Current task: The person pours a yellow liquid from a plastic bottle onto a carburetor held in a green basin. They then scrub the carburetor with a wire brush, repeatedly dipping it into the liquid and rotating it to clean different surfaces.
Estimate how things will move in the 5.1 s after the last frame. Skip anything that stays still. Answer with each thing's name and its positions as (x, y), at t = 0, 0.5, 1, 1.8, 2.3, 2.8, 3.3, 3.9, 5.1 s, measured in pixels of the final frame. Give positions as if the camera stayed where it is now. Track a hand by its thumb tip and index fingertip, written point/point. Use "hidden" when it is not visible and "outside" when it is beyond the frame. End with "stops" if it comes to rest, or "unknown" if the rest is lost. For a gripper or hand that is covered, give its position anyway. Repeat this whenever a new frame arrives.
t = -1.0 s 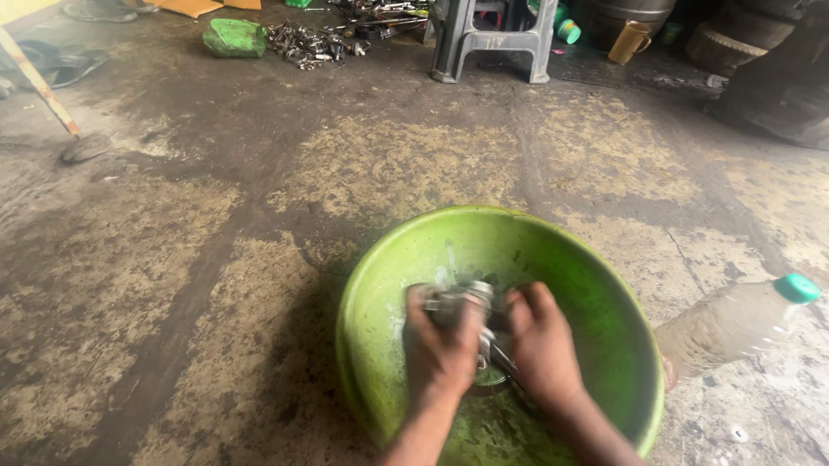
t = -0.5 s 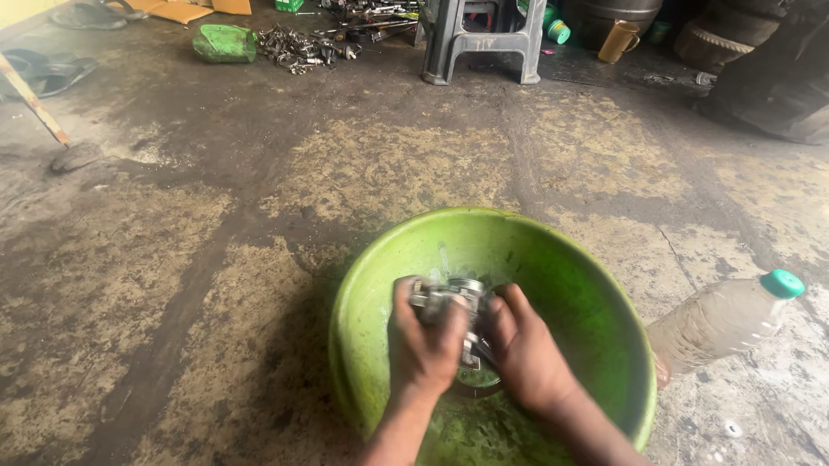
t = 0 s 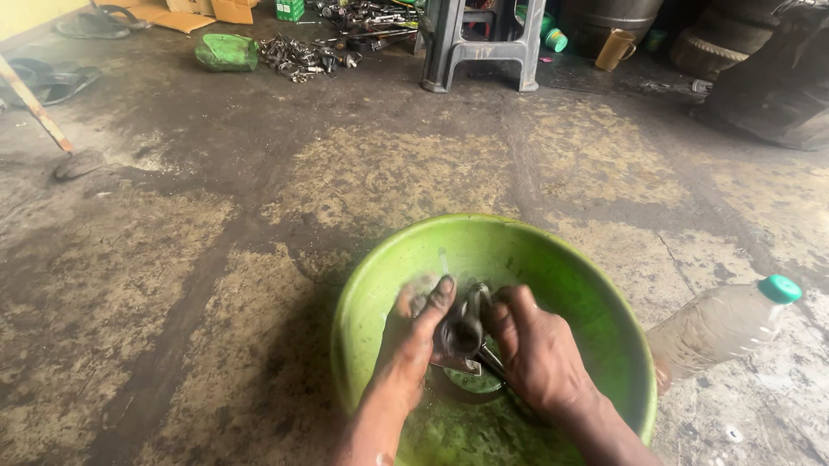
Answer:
metal carburetor: (460, 324) (447, 327) (444, 328) (441, 330) (438, 333) (440, 338) (442, 332) (442, 329) (444, 324)
small wire brush: hidden (502, 304) (529, 284) (499, 320) (503, 331) (485, 333) (484, 319) (489, 321) (486, 325)
left hand: (452, 292)/(432, 277) (444, 291)/(440, 295) (441, 312)/(440, 302) (444, 314)/(442, 300) (442, 302)/(437, 301) (442, 306)/(445, 303) (438, 312)/(441, 300) (424, 312)/(425, 295) (455, 306)/(438, 310)
right hand: (503, 306)/(503, 306) (492, 319)/(494, 306) (529, 299)/(526, 292) (494, 342)/(486, 332) (484, 369)/(467, 367) (493, 347)/(488, 346) (483, 338)/(477, 328) (486, 331)/(484, 327) (488, 339)/(478, 328)

